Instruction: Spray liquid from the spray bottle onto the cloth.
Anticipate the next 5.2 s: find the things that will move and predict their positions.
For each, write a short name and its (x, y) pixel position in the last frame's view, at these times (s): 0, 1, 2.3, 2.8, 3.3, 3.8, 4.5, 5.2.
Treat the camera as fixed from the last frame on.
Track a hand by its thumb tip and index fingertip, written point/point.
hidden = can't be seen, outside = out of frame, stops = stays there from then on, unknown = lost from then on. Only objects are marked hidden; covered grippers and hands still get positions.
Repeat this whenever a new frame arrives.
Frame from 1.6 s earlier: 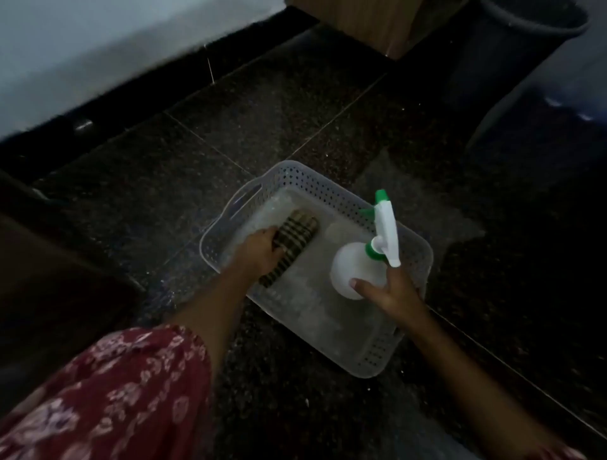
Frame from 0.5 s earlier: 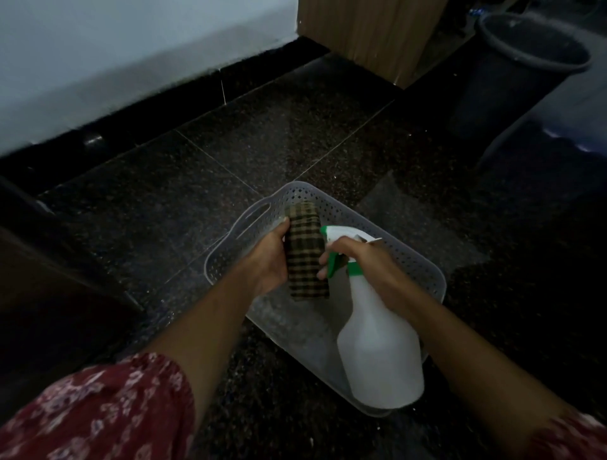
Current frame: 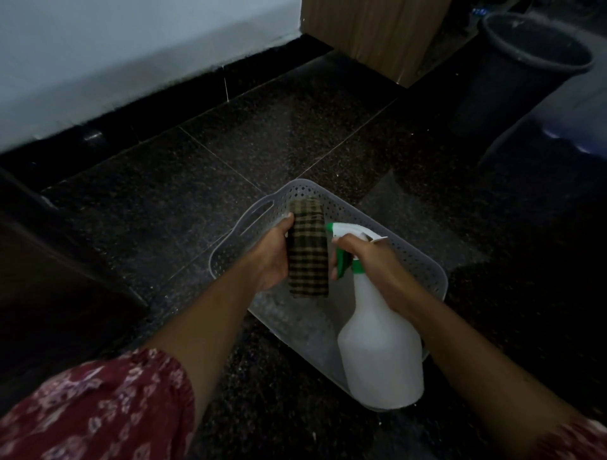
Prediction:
green checked cloth: (308, 248) (307, 236) (308, 234) (314, 243) (312, 239) (311, 233) (313, 240) (209, 91)
white spray bottle with green nozzle: (377, 332) (402, 367) (414, 369) (403, 335) (416, 360) (417, 358) (375, 291) (364, 305)
left hand: (292, 215)/(322, 233) (284, 204)/(316, 219) (288, 205)/(320, 220) (297, 210)/(330, 230) (293, 207)/(322, 223) (292, 206)/(322, 219) (296, 210)/(323, 227) outside/(190, 6)
right hand: (334, 241)/(327, 253) (344, 265)/(334, 275) (354, 275)/(340, 288) (360, 245)/(352, 262) (355, 275)/(347, 286) (367, 265)/(358, 280) (353, 266)/(376, 230) unknown

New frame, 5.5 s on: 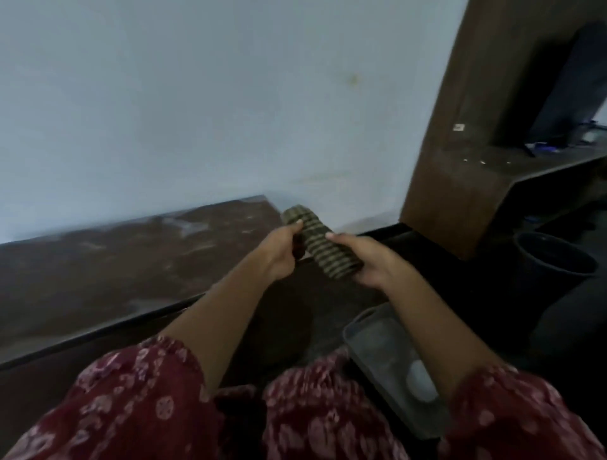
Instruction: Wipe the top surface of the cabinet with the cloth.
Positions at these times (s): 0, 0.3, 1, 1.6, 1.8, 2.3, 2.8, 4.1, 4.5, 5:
green checked cloth: (322, 243) (192, 236) outside outside outside outside outside (34, 256) (9, 323) (47, 271)
left hand: (300, 220)/(310, 224) (159, 213)/(177, 228) outside (14, 311)/outside (18, 301)/outside outside outside (8, 286)/(4, 281) (7, 279)/(14, 276) (25, 282)/(22, 274)
right hand: (322, 236)/(314, 244) (190, 212)/(166, 235) outside (7, 265)/outside (19, 246)/outside (12, 272)/outside (13, 355)/outside (56, 268)/(26, 255) (52, 326)/(1, 330) (83, 272)/(41, 269)

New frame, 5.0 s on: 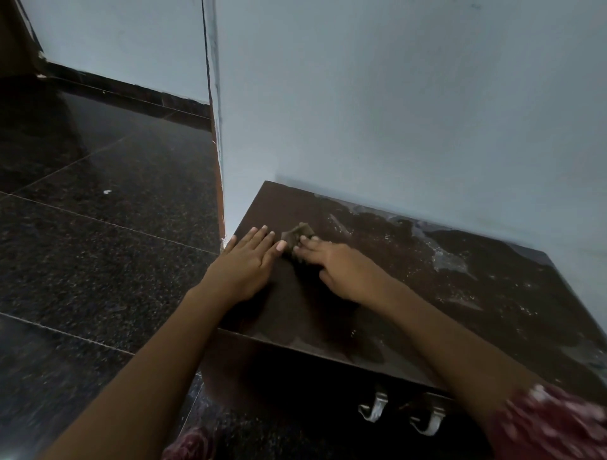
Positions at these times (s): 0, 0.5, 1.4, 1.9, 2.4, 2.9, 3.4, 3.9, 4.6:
green checked cloth: (297, 240) (321, 197) (333, 322) (331, 216) (355, 212) (359, 313) (383, 287) (378, 206) (414, 311)
left hand: (281, 246)/(275, 229) (285, 255)/(275, 231) (304, 279)/(297, 241) (308, 272)/(303, 237) (307, 273)/(303, 238) (328, 277)/(328, 243) (355, 278)/(351, 248) (357, 278)/(354, 246) (374, 273)/(370, 251)
right hand: (325, 260)/(292, 234) (329, 215)/(317, 196) (376, 357)/(329, 319) (347, 237)/(326, 216) (366, 231)/(350, 209) (392, 357)/(353, 310) (411, 315)/(380, 278) (389, 224)/(374, 204) (432, 354)/(410, 315)

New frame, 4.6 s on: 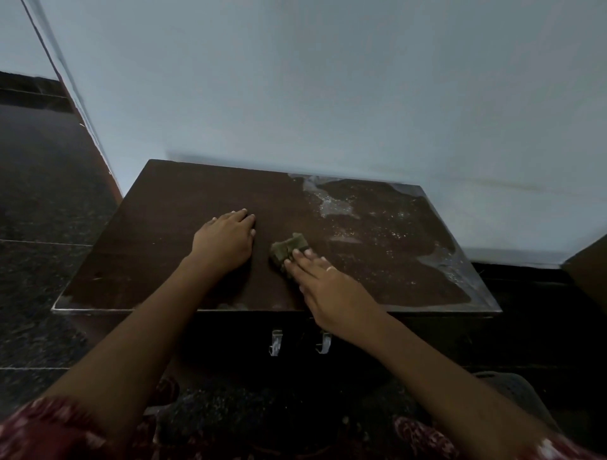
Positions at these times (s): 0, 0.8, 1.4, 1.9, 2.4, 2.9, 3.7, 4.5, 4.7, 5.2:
green checked cloth: (288, 252) (288, 180) (336, 188) (368, 248) (342, 241) (383, 272) (420, 229) (458, 247) (427, 219) (368, 211)
left hand: (256, 227)/(255, 209) (271, 223)/(265, 200) (280, 220)/(276, 198) (375, 254)/(367, 224) (347, 254)/(339, 224) (391, 282)/(379, 247) (424, 234)/(419, 211) (459, 251)/(454, 224) (427, 223)/(423, 201) (366, 222)/(366, 197)
right hand: (305, 284)/(289, 257) (285, 195)/(285, 177) (326, 206)/(329, 187) (362, 268)/(348, 243) (333, 269)/(337, 236) (396, 288)/(384, 258) (426, 240)/(426, 220) (466, 264)/(462, 240) (434, 233)/(433, 212) (374, 239)/(369, 215)

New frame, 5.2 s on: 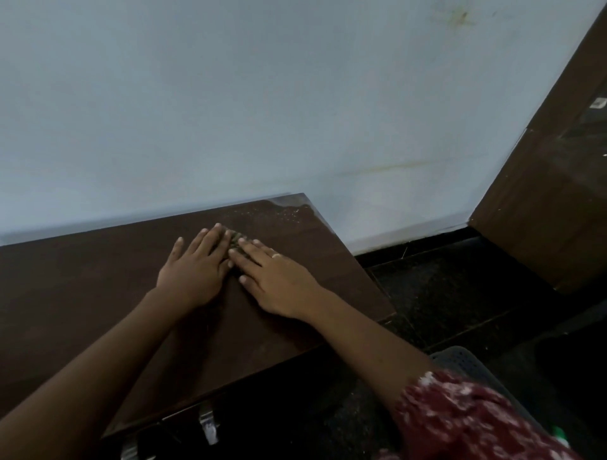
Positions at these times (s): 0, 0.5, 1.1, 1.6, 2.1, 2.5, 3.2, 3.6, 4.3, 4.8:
green checked cloth: (235, 242) (303, 212) (236, 196) (260, 191) (294, 192) (224, 231) (231, 283) (6, 363) outside outside
left hand: (236, 256)/(232, 225) (298, 222)/(296, 199) (232, 203)/(233, 186) (255, 200)/(258, 180) (291, 210)/(299, 187) (220, 253)/(226, 225) (225, 312)/(227, 283) outside/(8, 368) outside outside
right hand: (247, 274)/(239, 246) (305, 233)/(302, 211) (245, 213)/(241, 193) (271, 207)/(265, 189) (301, 218)/(302, 197) (229, 268)/(231, 238) (238, 330)/(237, 287) (2, 433)/(20, 363) outside outside

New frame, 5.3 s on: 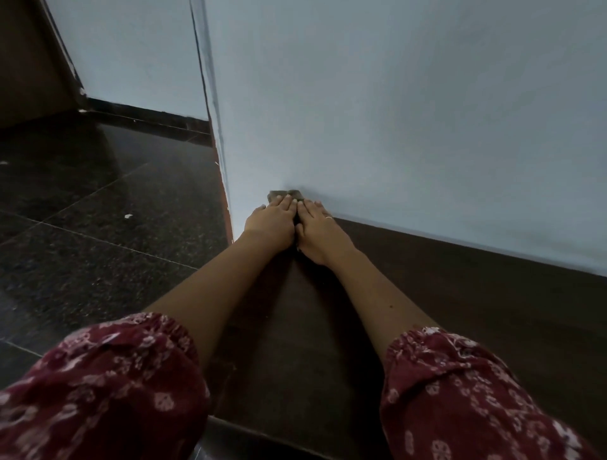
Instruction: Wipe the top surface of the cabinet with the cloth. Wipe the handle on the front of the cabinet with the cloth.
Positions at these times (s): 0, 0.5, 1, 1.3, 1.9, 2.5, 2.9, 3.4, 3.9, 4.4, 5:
green checked cloth: (286, 197) (267, 254) (187, 379) (344, 410) outside outside outside outside outside outside outside
left hand: (292, 222)/(293, 194) (250, 291)/(266, 252) outside/(191, 374) outside/(360, 398) outside outside outside outside outside outside outside
right hand: (296, 225)/(301, 203) (269, 305)/(275, 263) (230, 448)/(218, 378) outside/(371, 416) outside outside outside outside outside outside outside

